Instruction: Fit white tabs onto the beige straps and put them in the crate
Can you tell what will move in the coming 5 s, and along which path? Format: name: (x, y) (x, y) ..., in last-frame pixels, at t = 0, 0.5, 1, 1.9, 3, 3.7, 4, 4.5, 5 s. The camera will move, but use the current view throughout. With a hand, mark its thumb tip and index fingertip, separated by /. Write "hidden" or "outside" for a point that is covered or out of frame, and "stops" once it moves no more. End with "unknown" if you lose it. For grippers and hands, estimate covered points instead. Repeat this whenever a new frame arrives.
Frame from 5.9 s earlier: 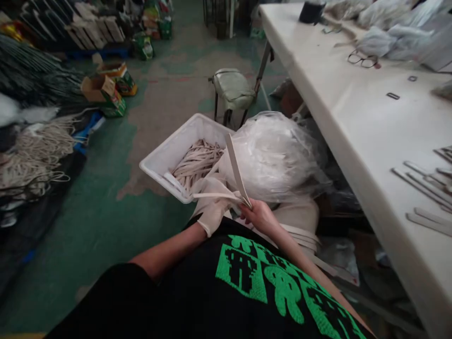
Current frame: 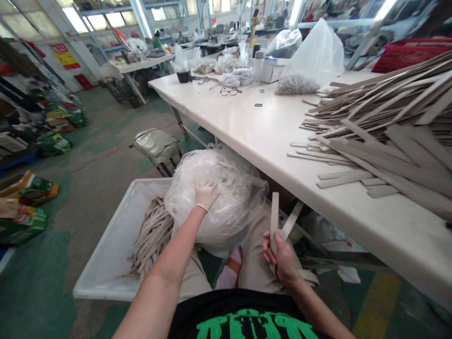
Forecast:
bunch of beige straps: (277, 231) (277, 227) (244, 224) (221, 236) (242, 192) (222, 201) (214, 246) (203, 278) (212, 249)
white translucent sleeve tab: hidden hidden (214, 231) (214, 251) (220, 240) (168, 241) (149, 266) (119, 264) (152, 270)
beige strap: hidden hidden hidden hidden hidden hidden (181, 272) outside (181, 280)
left hand: (218, 193)/(218, 189) (210, 205)/(214, 201) (213, 256)/(220, 248) (214, 265)/(224, 259) (214, 278)/(218, 266) (128, 256)/(137, 260) (97, 267)/(101, 265) (103, 259)/(104, 259) (144, 259)/(143, 251)
right hand: (273, 231)/(263, 236) (273, 231)/(263, 235) (232, 235)/(231, 235) (220, 227)/(217, 246) (225, 205)/(226, 204) (213, 205)/(209, 219) (199, 253)/(206, 258) (199, 326)/(213, 321) (193, 289)/(205, 285)

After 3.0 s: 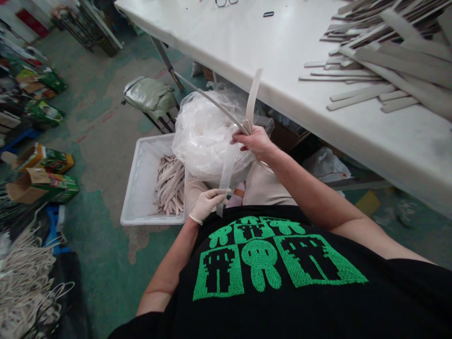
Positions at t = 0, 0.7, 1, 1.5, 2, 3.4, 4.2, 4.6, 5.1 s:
bunch of beige straps: (247, 122) (228, 134) (224, 173) (216, 194) (222, 172) (211, 168) (221, 164) (251, 163) (248, 166)
white translucent sleeve tab: (228, 169) (184, 175) (172, 197) (149, 193) (176, 197) (190, 189) (187, 191) (184, 192) (186, 194)
beige strap: hidden hidden (198, 193) (205, 232) (199, 199) (212, 191) (208, 181) (216, 188) (215, 193)
left hand: (226, 195)/(228, 191) (154, 186)/(162, 188) (133, 198)/(135, 196) (135, 190)/(136, 189) (167, 191)/(165, 185) (198, 187)/(197, 185) (198, 188)/(198, 191) (191, 188)/(191, 193) (190, 189)/(193, 190)
right hand: (231, 138)/(232, 139) (219, 137)/(217, 153) (211, 178)/(217, 184) (217, 218)/(227, 218) (210, 198)/(219, 199) (209, 191)/(217, 194) (219, 180)/(219, 179) (235, 188)/(235, 186) (232, 191)/(233, 191)

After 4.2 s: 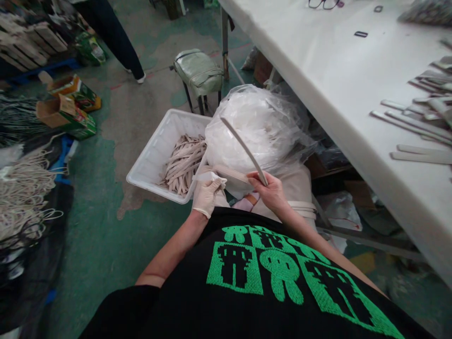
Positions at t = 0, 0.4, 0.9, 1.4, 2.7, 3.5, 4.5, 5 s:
bunch of beige straps: (256, 165) (293, 177) (288, 179) (289, 178) (228, 161) (225, 181) (242, 206) (240, 203)
white translucent sleeve tab: (210, 176) (206, 176) (207, 179) (205, 182) (192, 172) (204, 176) (213, 179) (215, 181)
beige strap: (235, 175) (242, 185) (238, 190) (239, 185) (219, 178) (229, 188) (235, 187) (236, 191)
left hand: (223, 178)/(220, 180) (214, 175)/(213, 180) (214, 175)/(215, 177) (211, 177)/(213, 177) (207, 174)/(210, 176) (219, 180)/(223, 181) (219, 179)/(226, 178) (231, 188)/(238, 188)
right hand: (249, 180)/(246, 178) (264, 193)/(262, 192) (260, 196)/(259, 196) (263, 192)/(261, 192) (228, 180)/(222, 173) (235, 189)/(227, 181) (248, 206)/(241, 194) (247, 197)/(240, 196)

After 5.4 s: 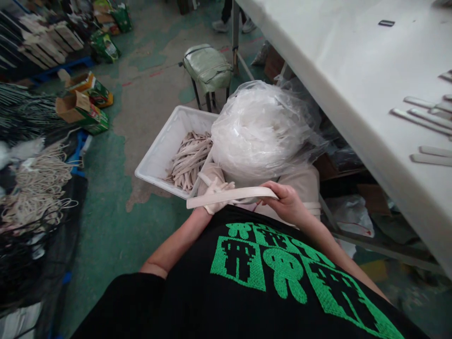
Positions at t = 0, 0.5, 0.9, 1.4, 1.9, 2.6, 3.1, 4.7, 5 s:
bunch of beige straps: (251, 192) (270, 159) (311, 156) (327, 155) (314, 161) (291, 159) (313, 174) (303, 174) (304, 175)
white translucent sleeve tab: (222, 179) (224, 179) (234, 207) (254, 213) (263, 190) (113, 147) hidden hidden hidden
beige strap: (240, 202) (237, 212) (252, 210) (265, 208) (279, 182) (165, 181) (171, 112) hidden hidden
right hand: (259, 196)/(257, 197) (273, 170)/(265, 174) (309, 153)/(293, 162) (308, 154)/(290, 156) (306, 160)/(297, 163) (279, 169)/(274, 173) (302, 175)/(283, 179) (299, 182)/(288, 189) (300, 176)/(287, 180)

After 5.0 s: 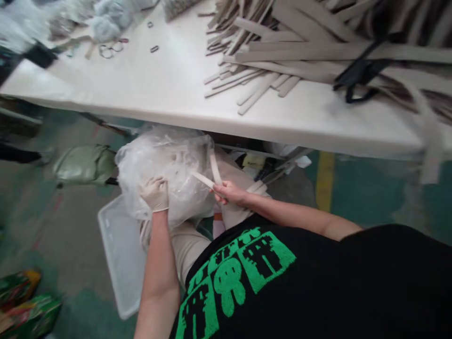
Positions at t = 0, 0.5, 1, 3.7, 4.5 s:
bunch of beige straps: (215, 181) (203, 188) (189, 199) (220, 196) (235, 194)
left hand: (168, 182)/(169, 184) (196, 221)/(198, 218) unknown
right hand: (211, 188)/(212, 194) (198, 202)/(198, 205) (192, 222)/(188, 215) (214, 208)/(222, 215) (224, 217)/(237, 217)

